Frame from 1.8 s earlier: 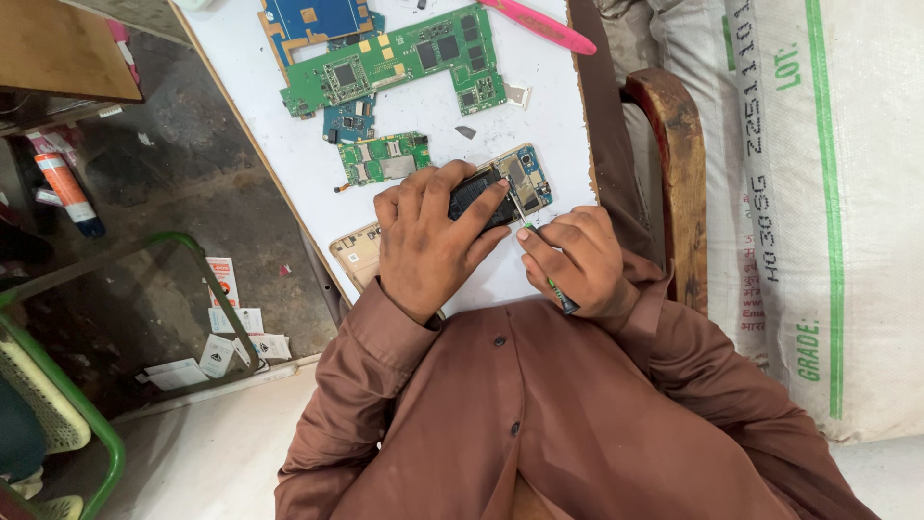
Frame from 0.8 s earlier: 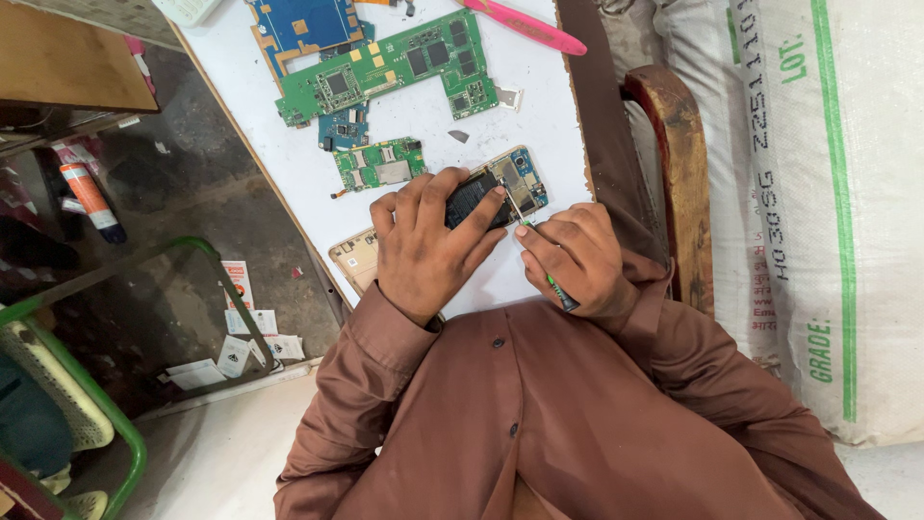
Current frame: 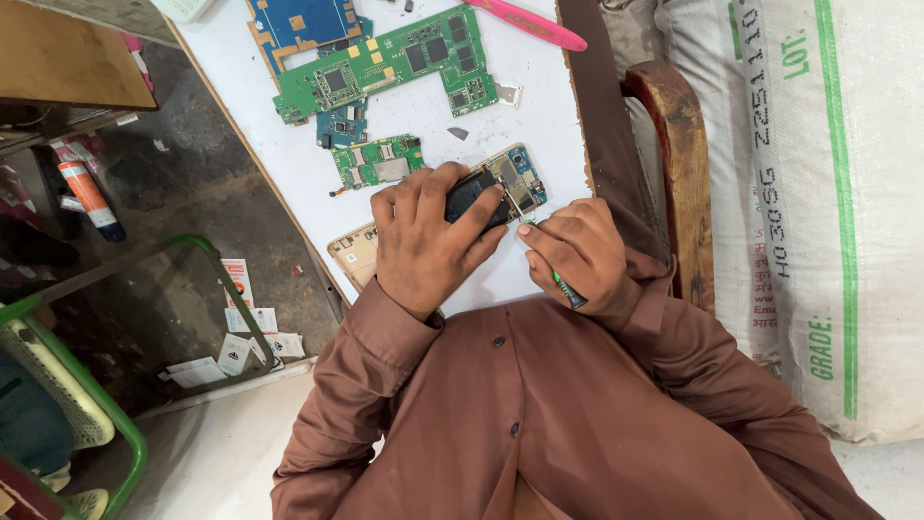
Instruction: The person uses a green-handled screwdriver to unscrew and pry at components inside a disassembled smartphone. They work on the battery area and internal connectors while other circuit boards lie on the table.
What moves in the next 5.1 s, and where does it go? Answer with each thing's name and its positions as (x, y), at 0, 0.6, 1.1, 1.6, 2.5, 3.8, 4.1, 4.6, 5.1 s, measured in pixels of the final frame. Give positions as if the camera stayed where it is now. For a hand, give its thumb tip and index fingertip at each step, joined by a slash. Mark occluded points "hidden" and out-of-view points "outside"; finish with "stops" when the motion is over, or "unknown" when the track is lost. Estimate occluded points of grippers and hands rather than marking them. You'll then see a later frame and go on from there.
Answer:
left hand: (499, 227)/(495, 188) (499, 229)/(493, 190) (499, 229)/(493, 192) (499, 229)/(493, 192) (503, 234)/(475, 176) (510, 237)/(482, 180) stops

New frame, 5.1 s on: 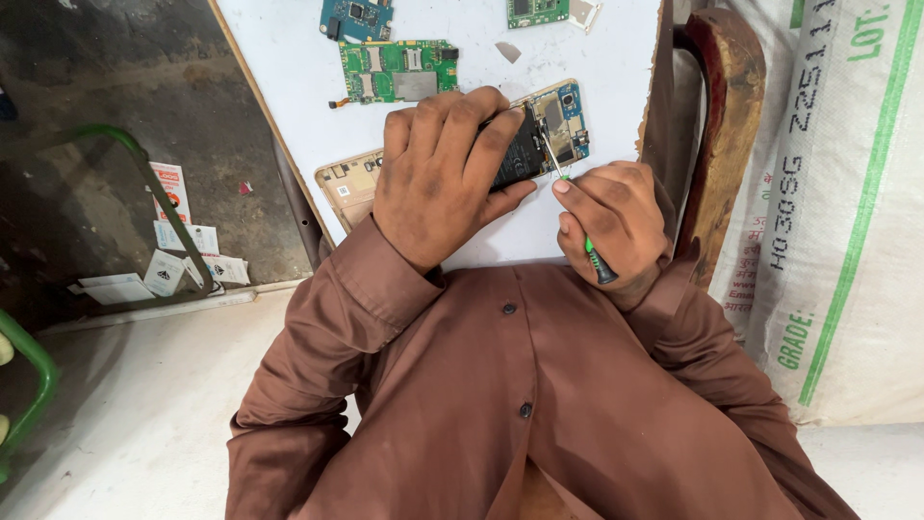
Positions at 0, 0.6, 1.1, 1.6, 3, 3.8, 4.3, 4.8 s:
green and black screwdriver: (575, 207) (572, 208) (568, 207) (568, 206) (582, 206) (589, 202) (594, 203) (605, 198)
opened smartphone with black battery: (514, 142) (516, 144) (521, 145) (534, 148) (552, 157) stops
left hand: (526, 184)/(512, 113) (527, 186)/(514, 114) (522, 182)/(513, 118) (541, 181)/(510, 95) (524, 204)/(544, 83) (534, 190)/(546, 90) (535, 196)/(544, 92) (535, 198)/(547, 89)
right hand: (561, 207)/(558, 185) (559, 204)/(557, 183) (552, 205)/(553, 183) (550, 201)/(553, 177) (572, 187)/(572, 179) (557, 172)/(577, 163) (562, 168)/(575, 164) (567, 162)/(581, 156)

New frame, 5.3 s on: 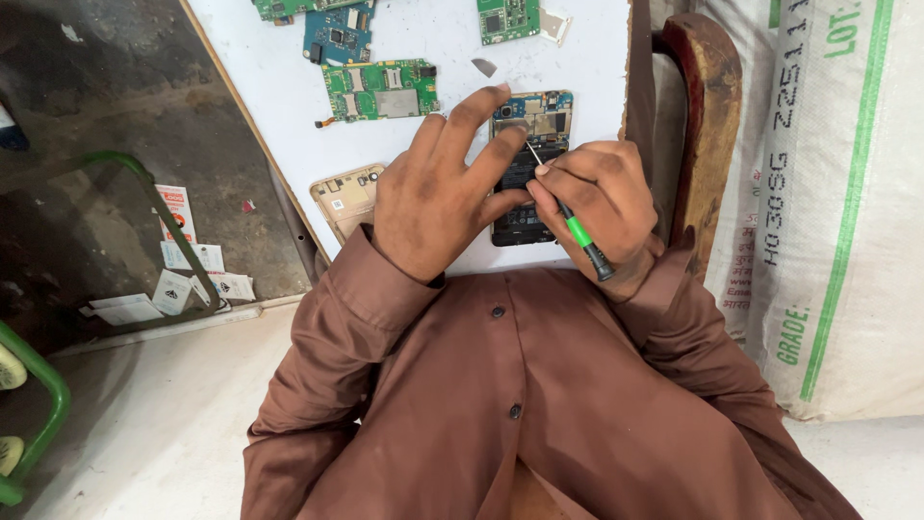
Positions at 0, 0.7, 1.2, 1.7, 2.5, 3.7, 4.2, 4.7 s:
green and black screwdriver: (567, 212) (577, 206) (587, 201) (578, 203) (572, 208) (593, 186) (589, 195) (603, 171)
right hand: (533, 181)/(542, 174) (542, 177)/(553, 168) (549, 174)/(562, 163) (538, 175)/(554, 165) (533, 177)/(549, 171) (547, 157)/(560, 154) (547, 163)/(557, 158) (560, 126)/(564, 147)

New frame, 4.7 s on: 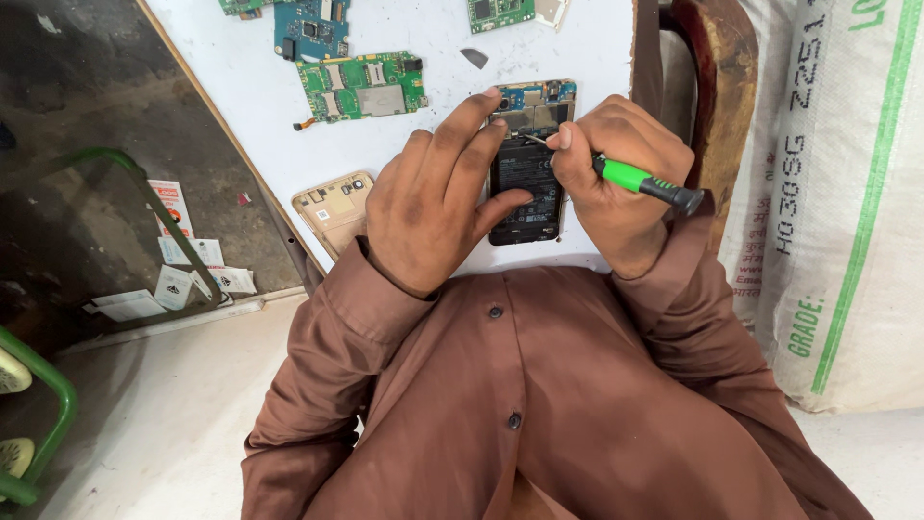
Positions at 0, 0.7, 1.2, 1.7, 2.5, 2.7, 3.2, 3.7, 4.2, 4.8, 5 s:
green and black screwdriver: (606, 168) (587, 198) (598, 194) (597, 194) (584, 198) (584, 198) (582, 199) (569, 208) (595, 184) (593, 193) (592, 193)
left hand: (521, 196)/(495, 123) (520, 193)/(519, 129) (523, 190)/(519, 132) (521, 189)/(519, 132) (521, 192)/(505, 133) (522, 189)/(503, 131) (521, 190)/(512, 132) (517, 181)/(514, 131) (517, 190)/(510, 136) (516, 190)/(501, 141) (517, 191)/(504, 141)
right hand: (560, 120)/(564, 142) (546, 152)/(550, 153) (549, 168)/(560, 150) (547, 172)/(556, 152) (530, 181)/(542, 159) (533, 177)/(543, 162) (533, 168)/(544, 164) (522, 174)/(535, 170) (555, 164)/(562, 146) (548, 163)/(557, 154) (550, 163)/(555, 153)

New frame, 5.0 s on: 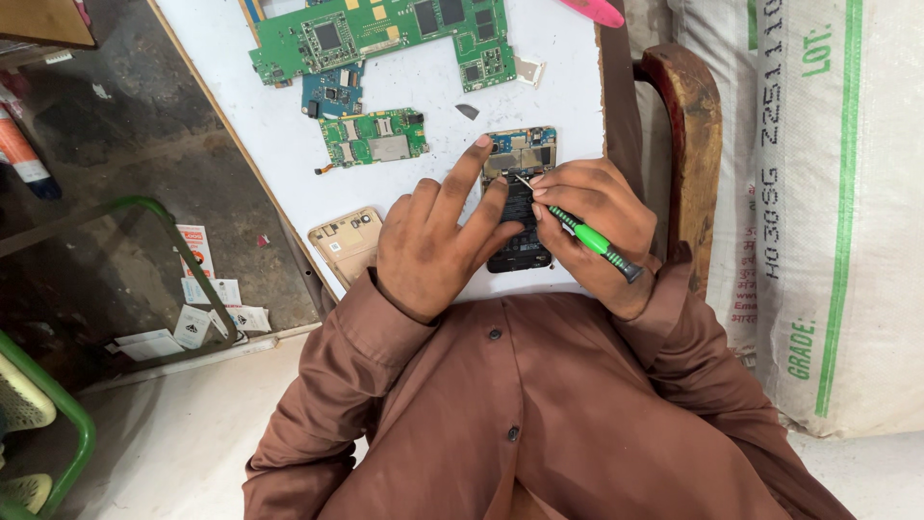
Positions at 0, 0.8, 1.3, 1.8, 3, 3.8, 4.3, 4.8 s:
green and black screwdriver: (577, 227) (603, 233) (606, 229) (594, 201) (589, 204) (600, 220) (576, 224) (570, 223)
left hand: (511, 227)/(497, 184) (492, 213)/(484, 168) (493, 229)/(490, 150) (505, 227)/(478, 155) (498, 201)/(485, 162) (497, 212)/(486, 169) (493, 190)/(481, 154) (487, 185)/(479, 154)
right hand: (539, 202)/(542, 193) (558, 207)/(565, 191) (566, 222)/(567, 186) (568, 199)/(558, 162) (574, 195)/(550, 152) (568, 208)/(575, 189) (546, 212)/(552, 192) (538, 208)/(544, 197)

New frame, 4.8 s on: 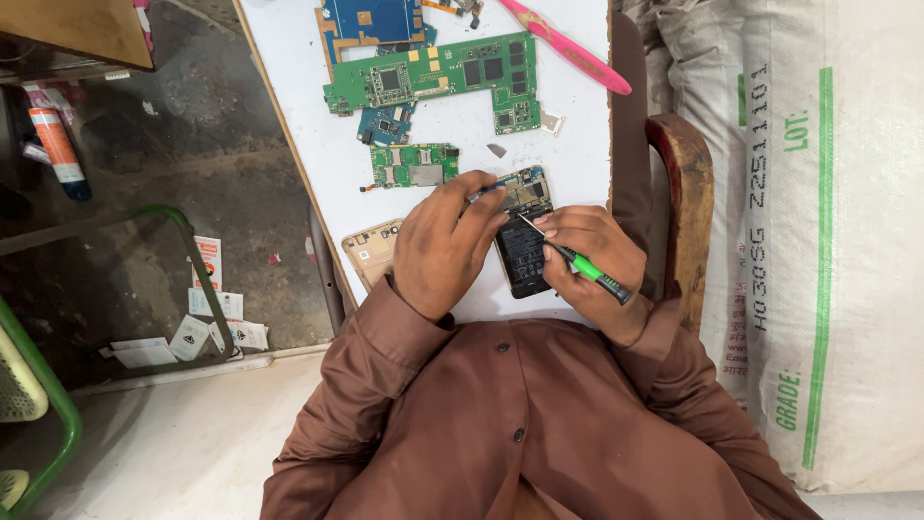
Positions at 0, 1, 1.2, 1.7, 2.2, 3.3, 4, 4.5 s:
green and black screwdriver: (573, 257) (564, 263) (561, 263) (549, 275) (568, 247) (572, 255) (569, 257) (554, 271)
right hand: (546, 242)/(552, 231) (540, 241)/(544, 235) (539, 244)/(542, 238) (534, 247)/(532, 246) (540, 240)/(541, 223) (543, 248)/(544, 236) (544, 245)/(547, 236) (534, 252)/(538, 244)

